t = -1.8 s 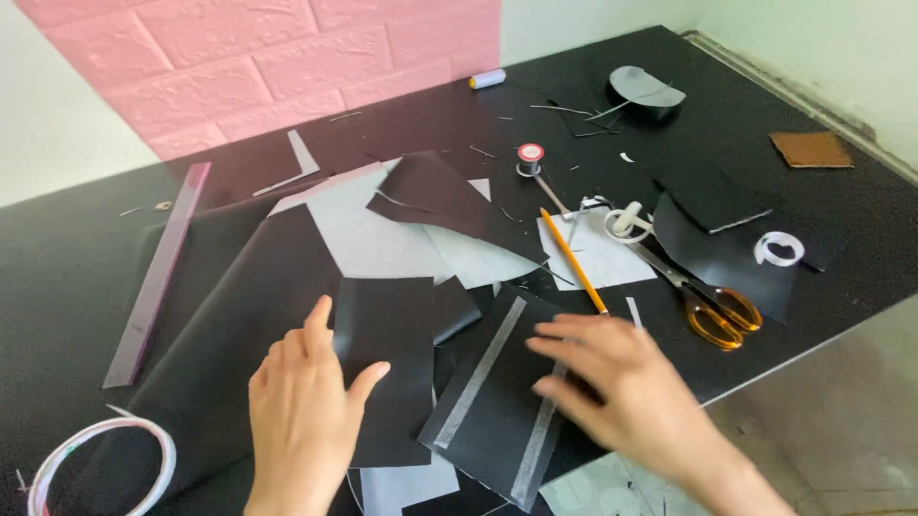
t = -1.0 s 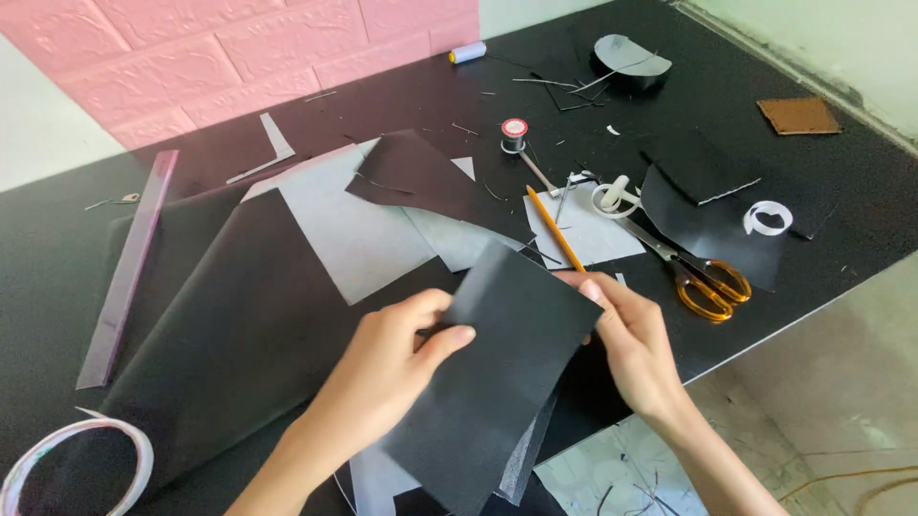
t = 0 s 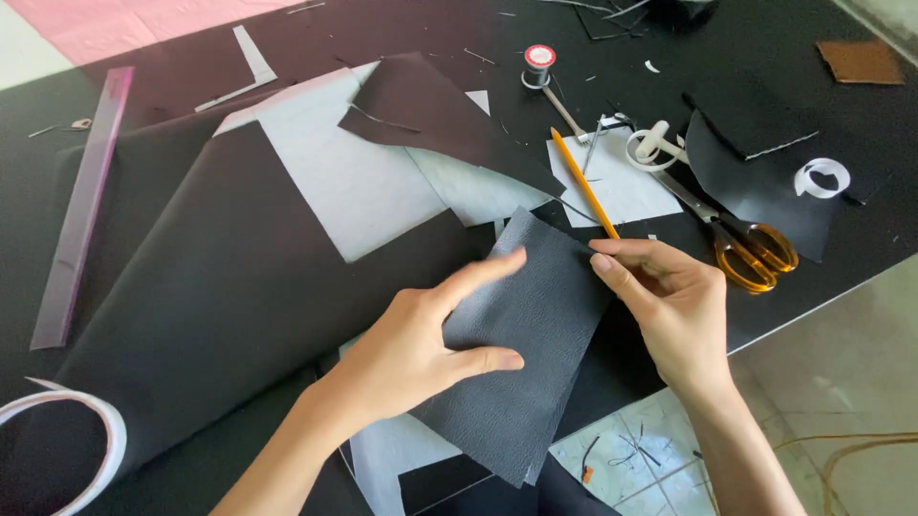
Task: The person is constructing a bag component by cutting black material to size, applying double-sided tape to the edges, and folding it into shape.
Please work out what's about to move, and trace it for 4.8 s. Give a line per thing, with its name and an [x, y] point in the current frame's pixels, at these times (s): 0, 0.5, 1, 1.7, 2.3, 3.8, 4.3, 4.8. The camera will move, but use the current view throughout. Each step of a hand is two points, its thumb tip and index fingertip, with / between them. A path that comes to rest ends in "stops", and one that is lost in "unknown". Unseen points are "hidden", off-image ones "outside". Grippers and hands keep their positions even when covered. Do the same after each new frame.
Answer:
left hand: [519, 365]/[519, 257] [510, 405]/[524, 299] [513, 408]/[523, 296] [510, 415]/[525, 309] [517, 394]/[519, 296] [490, 357]/[499, 313] [490, 360]/[513, 321] [472, 358]/[498, 323]
right hand: [598, 260]/[593, 245] [600, 263]/[595, 251] [598, 264]/[598, 250] [593, 266]/[593, 261] [610, 254]/[604, 243] [590, 283]/[595, 252] [538, 448]/[513, 424] [503, 481]/[506, 447]

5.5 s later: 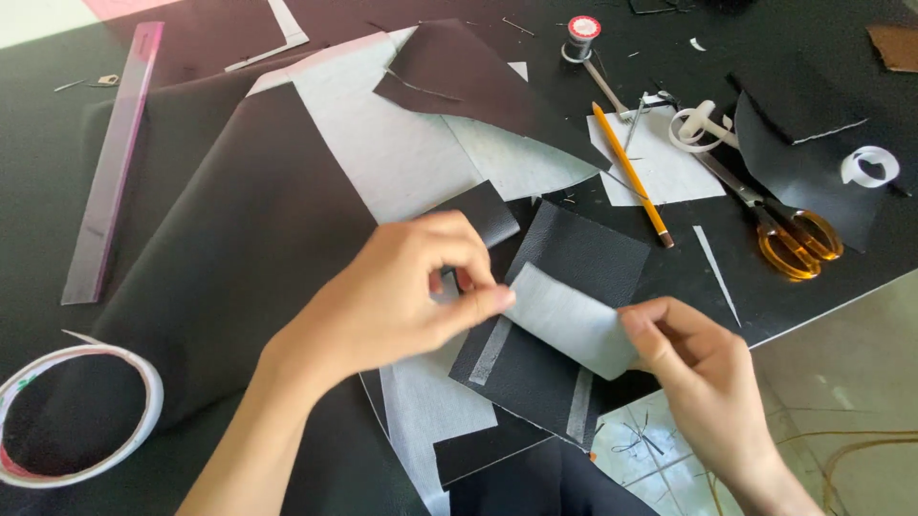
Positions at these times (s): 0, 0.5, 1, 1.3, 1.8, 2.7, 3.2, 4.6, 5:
plain black faux leather rectangle: [571, 318] [691, 168] [714, 120] [501, 300] [513, 335] [500, 304] [527, 322] [519, 331] [506, 329]
black leather rectangle with tape strips: [542, 365] [566, 335] [611, 308] [611, 308] [611, 308] [599, 330] [624, 346] hidden hidden
left hand: [508, 298]/[488, 313] [506, 343]/[515, 320] [534, 293]/[554, 311] [484, 274]/[471, 282] [400, 171]/[562, 207] [482, 232]/[470, 265] [514, 253]/[523, 271] [529, 342]/[504, 325] [499, 351]/[441, 337]
right hand: [633, 316]/[616, 335] [848, 130]/[833, 145] [880, 280]/[783, 233] [567, 453]/[555, 431] [648, 434]/[631, 410] [595, 353]/[599, 295] [647, 320]/[625, 306] [614, 292]/[612, 298] [612, 290]/[614, 290]

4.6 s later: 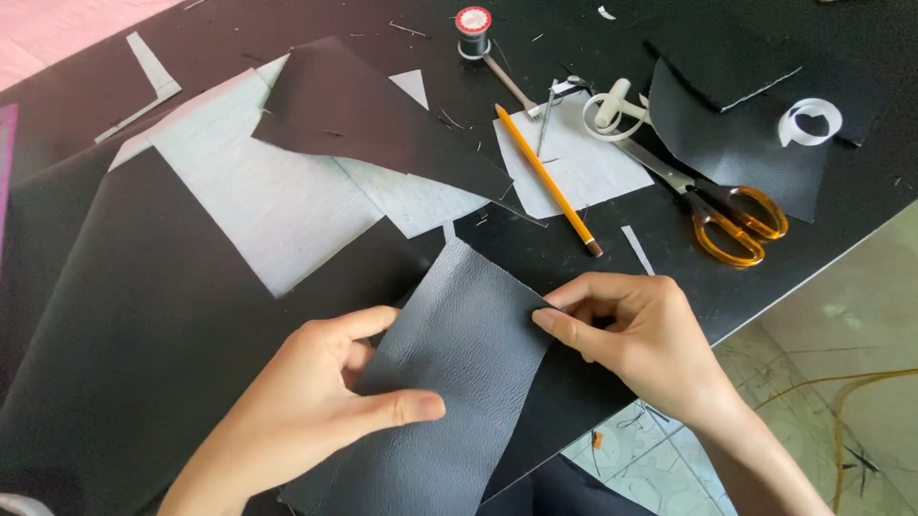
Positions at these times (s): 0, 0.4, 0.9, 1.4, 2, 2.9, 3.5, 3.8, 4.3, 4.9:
plain black faux leather rectangle: [438, 384] [423, 385] [419, 397] [423, 404] [427, 403] [486, 375] [500, 330] [497, 362] [485, 389] [314, 265]
left hand: [444, 401]/[419, 382] [420, 409]/[347, 413] [423, 411]/[335, 414] [425, 417]/[308, 378] [417, 437]/[309, 395] [517, 405]/[523, 317] [501, 351]/[496, 273] [474, 326]/[487, 293] [470, 326]/[483, 304] [115, 515]/outside
right hand: [539, 318]/[540, 323] [535, 317]/[539, 315] [534, 317]/[539, 317] [532, 321]/[538, 321] [531, 324]/[536, 322] [533, 351]/[556, 295] [540, 331]/[546, 323] [533, 338]/[537, 340] [538, 350]/[536, 334] [555, 339]/[545, 317]

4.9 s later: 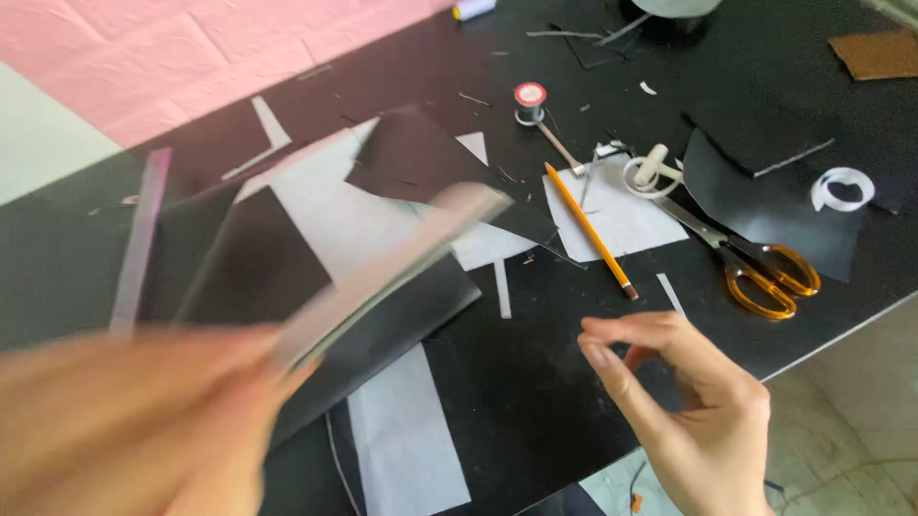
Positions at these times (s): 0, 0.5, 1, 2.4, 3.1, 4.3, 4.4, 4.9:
plain black faux leather rectangle: [390, 280] [402, 374] [403, 364] outside [526, 492] [499, 430] [502, 427] [510, 427]
black leather rectangle with tape strips: [394, 287] [402, 374] [403, 364] [506, 508] [435, 448] [499, 430] [502, 427] [510, 427]
left hand: [228, 459]/[237, 469] [494, 497]/[486, 482] [483, 458]/[469, 427] outside [484, 505]/outside [477, 489]/[512, 461] [466, 480]/[514, 505] [423, 461]/[488, 454]
right hand: [590, 348]/[582, 330] [594, 404]/[573, 387] [594, 409]/[568, 392] outside/[616, 506] [588, 422]/[633, 487] outside outside outside

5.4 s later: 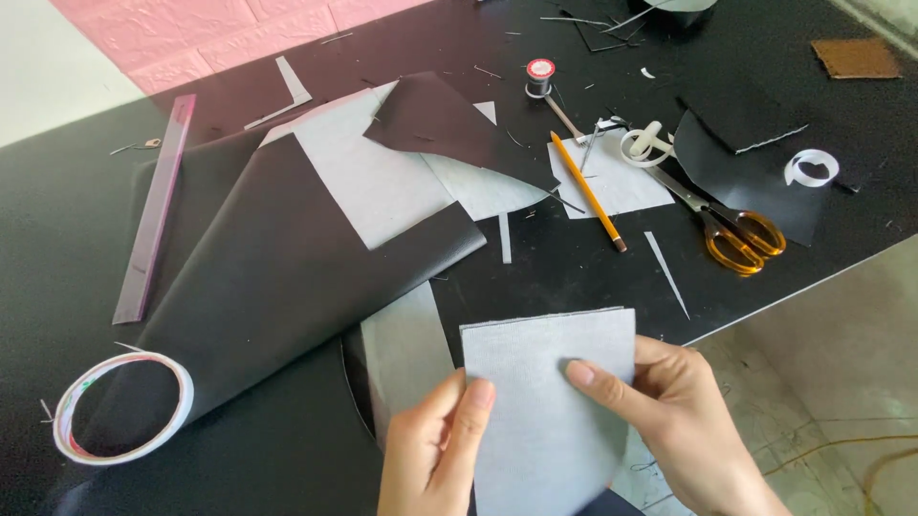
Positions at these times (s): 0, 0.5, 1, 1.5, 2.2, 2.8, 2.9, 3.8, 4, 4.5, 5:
plain black faux leather rectangle: [545, 416] [533, 407] [534, 415] [539, 419] [540, 427] [554, 378] [560, 369] [511, 311] [484, 334] [490, 329] [505, 315]
black leather rectangle with tape strips: [545, 416] [533, 407] [534, 415] [539, 419] [540, 427] [554, 378] [560, 369] [511, 311] [484, 334] [490, 329] [520, 314]
left hand: [485, 384]/[463, 445] [480, 377]/[490, 366] [497, 386]/[500, 383] [500, 387]/[497, 411] [480, 359]/[507, 380] [502, 384]/[515, 366] [516, 392]/[528, 383] [428, 366]/[438, 402] [397, 353]/[399, 359] [396, 353]/[393, 340] [454, 377]/[458, 367]
right hand: [573, 372]/[557, 357] [559, 369]/[548, 359] [576, 348]/[548, 361] [592, 330]/[599, 373] [601, 328]/[542, 361] [602, 313]/[574, 318] [607, 303]/[576, 300] [592, 286]/[618, 327] [586, 330]/[590, 306] [571, 332]/[564, 288] [566, 333]/[557, 299]

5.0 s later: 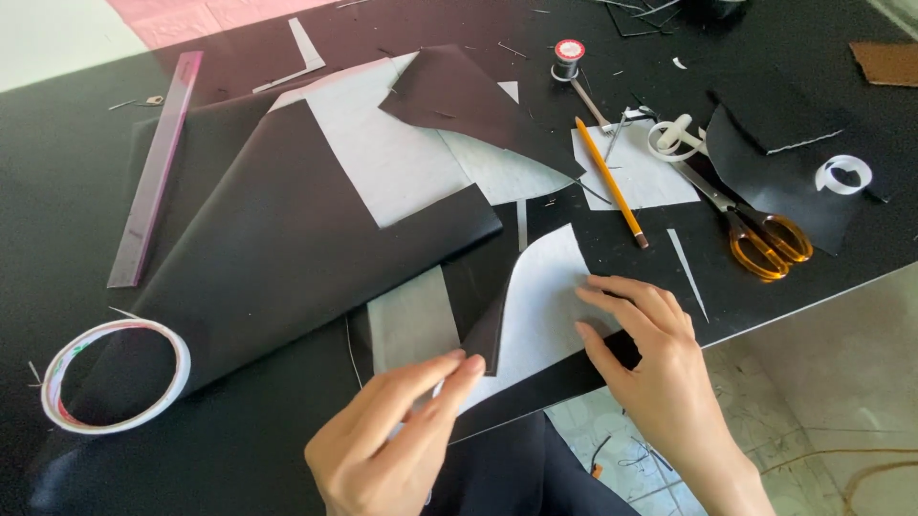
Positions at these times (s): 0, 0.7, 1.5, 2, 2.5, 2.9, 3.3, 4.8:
plain black faux leather rectangle: [524, 308] [549, 342] [526, 341] [526, 345] [524, 344] [533, 328] [537, 379] [510, 380]
black leather rectangle with tape strips: [539, 308] [488, 295] [523, 293] [519, 287] hidden hidden hidden [510, 380]
left hand: [470, 370]/[477, 361] [452, 349]/[459, 312] [478, 349]/[458, 318] [480, 332]/[463, 309] [480, 321]/[465, 310] [500, 322]/[497, 317] [513, 360]/[499, 398] [357, 333]/[482, 306]
right hand: [582, 331]/[575, 295] [560, 371]/[584, 411] [538, 356]/[562, 300] [546, 336]/[555, 305] [546, 327]/[554, 300] [568, 329]/[575, 337] [579, 364]/[575, 366] [620, 331]/[605, 314]

